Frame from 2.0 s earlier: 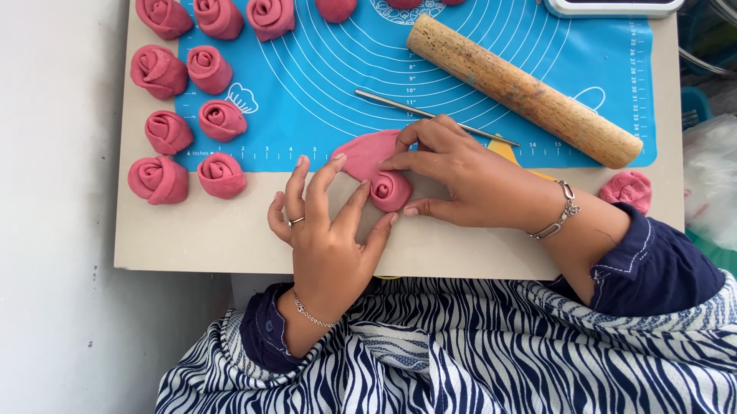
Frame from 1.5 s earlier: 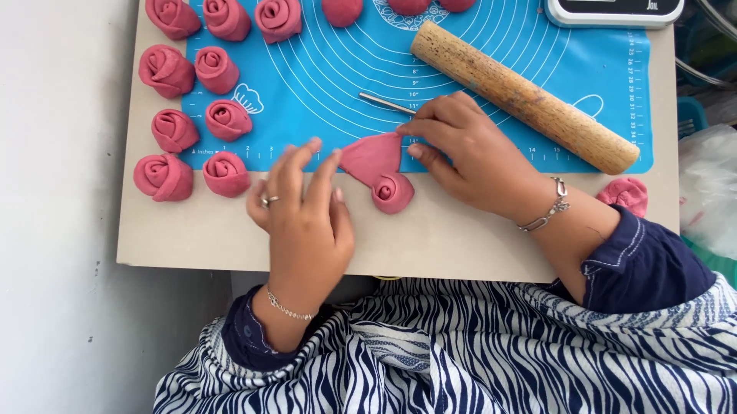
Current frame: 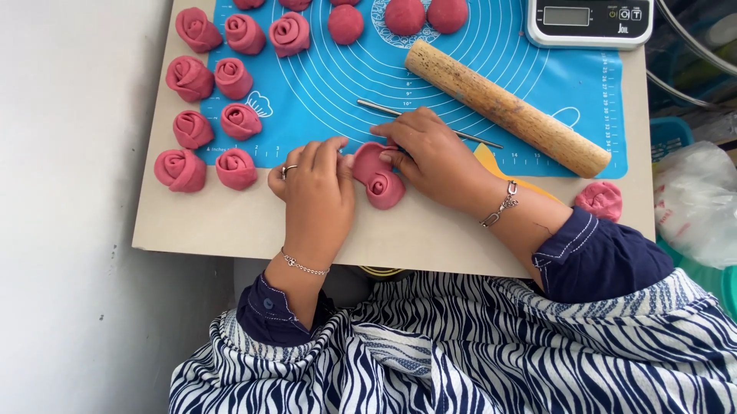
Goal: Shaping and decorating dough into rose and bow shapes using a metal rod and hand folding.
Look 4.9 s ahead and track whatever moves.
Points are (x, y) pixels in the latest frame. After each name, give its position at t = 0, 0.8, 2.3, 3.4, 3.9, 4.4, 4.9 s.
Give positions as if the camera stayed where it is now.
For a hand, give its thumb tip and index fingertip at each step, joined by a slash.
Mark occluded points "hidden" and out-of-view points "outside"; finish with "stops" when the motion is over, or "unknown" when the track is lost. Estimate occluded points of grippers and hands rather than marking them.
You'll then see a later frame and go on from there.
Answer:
thin metal rod: (400, 114) (400, 114) (378, 161) (378, 150) (377, 149) (376, 145) (377, 142)
left hand: (348, 157)/(346, 148) (345, 167)/(340, 174) (354, 215)/(353, 185) (373, 221)/(345, 182) (382, 217)/(336, 170) (387, 217)/(341, 173) (381, 216)/(357, 172)
right hand: (382, 151)/(378, 138) (371, 139)/(366, 143) (400, 150)/(391, 158) (412, 168)/(387, 154) (420, 175)/(382, 147) (414, 168)/(384, 146) (416, 165)/(390, 147)

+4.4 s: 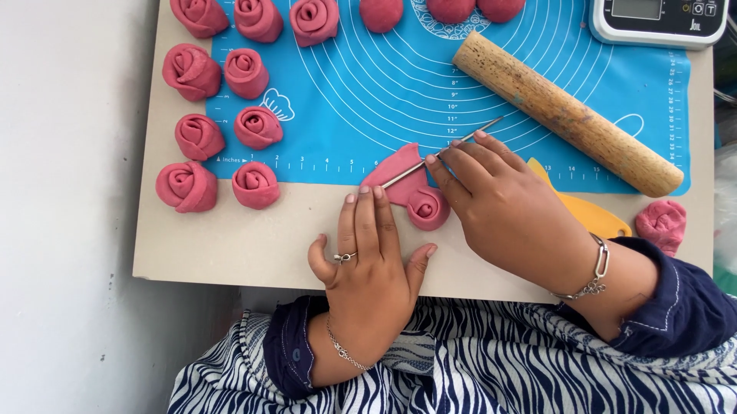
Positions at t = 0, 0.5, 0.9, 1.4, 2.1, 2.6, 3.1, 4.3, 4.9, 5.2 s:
thin metal rod: (425, 162) (426, 159) (423, 153) (419, 145) (416, 120) (418, 143) stops
left hand: (431, 242)/(378, 192) (424, 240)/(397, 191) (449, 260)/(383, 174) (448, 235)/(378, 154) (363, 208)/(339, 165) (368, 202)/(357, 167) (380, 198)/(367, 167) (393, 191)/(393, 170) (402, 209)/(399, 188) (396, 212)/(404, 203)
right hand: (465, 186)/(430, 161) (466, 183)/(435, 161) (463, 182)/(430, 156) (440, 182)/(421, 136) (457, 123)/(428, 110) (412, 151)/(400, 137) (431, 148)/(416, 159) (427, 163)/(421, 146) (433, 165)/(428, 153) (432, 168)/(428, 168)

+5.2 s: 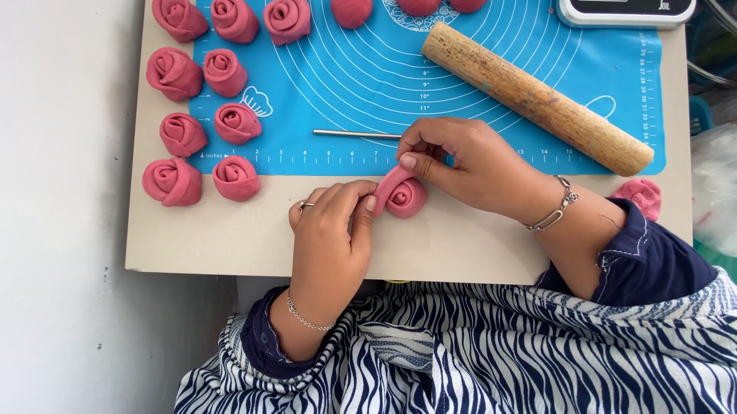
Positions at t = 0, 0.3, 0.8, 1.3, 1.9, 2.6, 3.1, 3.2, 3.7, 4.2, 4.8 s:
left hand: (370, 200)/(380, 191) (372, 197)/(384, 171) (379, 208)/(382, 183) (385, 219)/(362, 168) (394, 218)/(370, 169) (387, 206)/(384, 211) (380, 204)/(379, 206) (380, 203)/(374, 190) (389, 214)/(366, 167) (398, 218)/(376, 169) (407, 221)/(377, 167)
right hand: (403, 156)/(401, 157) (402, 154)/(401, 152) (405, 156)/(402, 165) (415, 177)/(413, 172) (416, 177)/(406, 164) (413, 167)/(410, 169) (412, 167)/(410, 172) (411, 166)/(410, 168) (417, 171)/(418, 172) (424, 181)/(423, 175) (428, 193)/(424, 172)

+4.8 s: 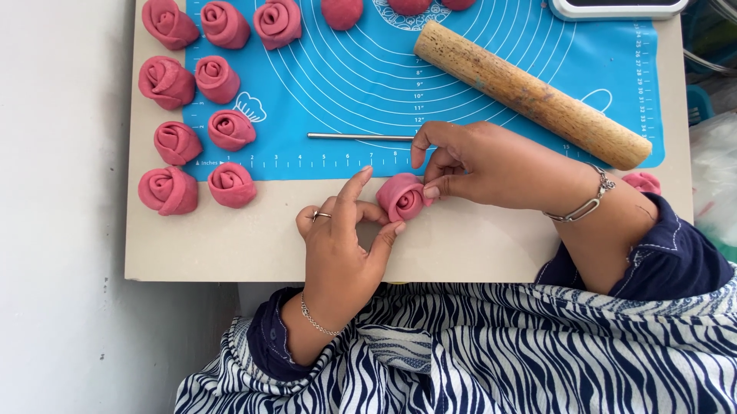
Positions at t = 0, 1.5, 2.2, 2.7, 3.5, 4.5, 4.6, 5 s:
left hand: (403, 223)/(371, 170) (402, 216)/(398, 202) (399, 217)/(396, 196) (397, 217)/(382, 196) (395, 214)/(383, 182) stops
right hand: (424, 194)/(418, 173) (416, 206)/(404, 186) (414, 205)/(400, 180) (413, 210)/(404, 174) (411, 195)/(392, 171) (415, 193)/(388, 169) (416, 196)/(388, 171) (416, 200)/(389, 169)

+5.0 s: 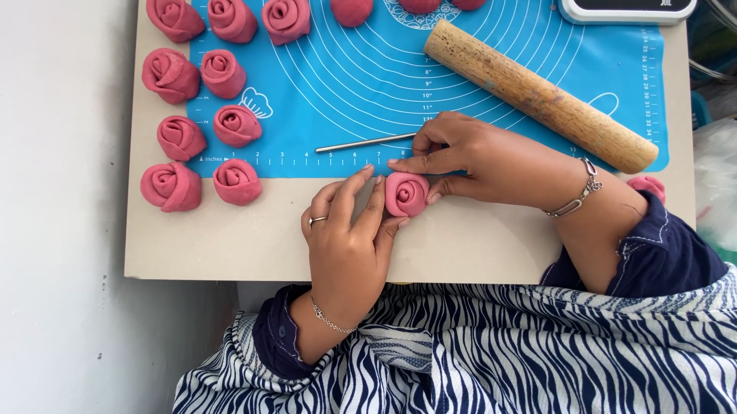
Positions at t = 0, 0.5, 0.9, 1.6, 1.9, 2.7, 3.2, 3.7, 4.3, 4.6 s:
left hand: (406, 217)/(384, 182) (400, 217)/(384, 184) (415, 218)/(386, 229) (423, 218)/(375, 188) (405, 219)/(383, 180) (405, 218)/(385, 182) (410, 220)/(391, 171) (410, 223)/(383, 174) stops
right hand: (423, 200)/(396, 169) (424, 199)/(404, 172) (423, 210)/(433, 194) (426, 204)/(435, 193) (430, 198)/(435, 194) (425, 205)/(427, 182) (421, 198)/(425, 167) (422, 208)/(397, 159) stops

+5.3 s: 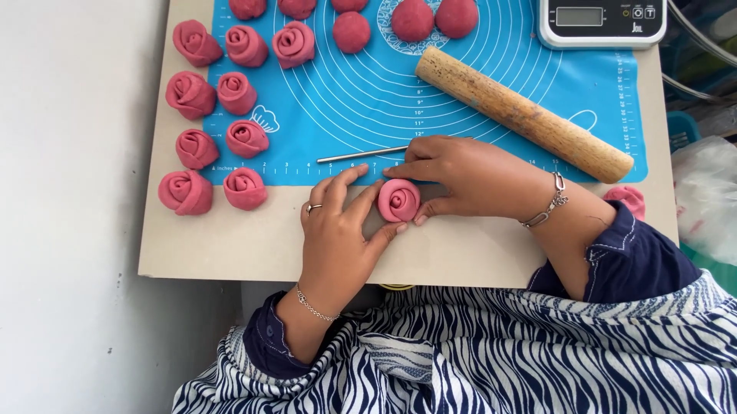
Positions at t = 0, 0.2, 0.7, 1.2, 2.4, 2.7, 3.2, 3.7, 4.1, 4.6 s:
left hand: (406, 226)/(383, 186) (404, 228)/(383, 191) (406, 229)/(380, 204) (404, 232)/(382, 187) (400, 222)/(373, 184) (401, 225)/(373, 185) (397, 219)/(375, 182) (393, 220)/(375, 183) (387, 217)/(376, 188) (386, 217)/(376, 186)
right hand: (413, 226)/(391, 178) (414, 226)/(393, 183) (413, 214)/(384, 193) (425, 235)/(395, 181) (405, 207)/(389, 178) (408, 205)/(386, 176) (409, 211)/(394, 176) (410, 220)/(395, 177) (406, 207)/(407, 175) (415, 182)/(432, 185)

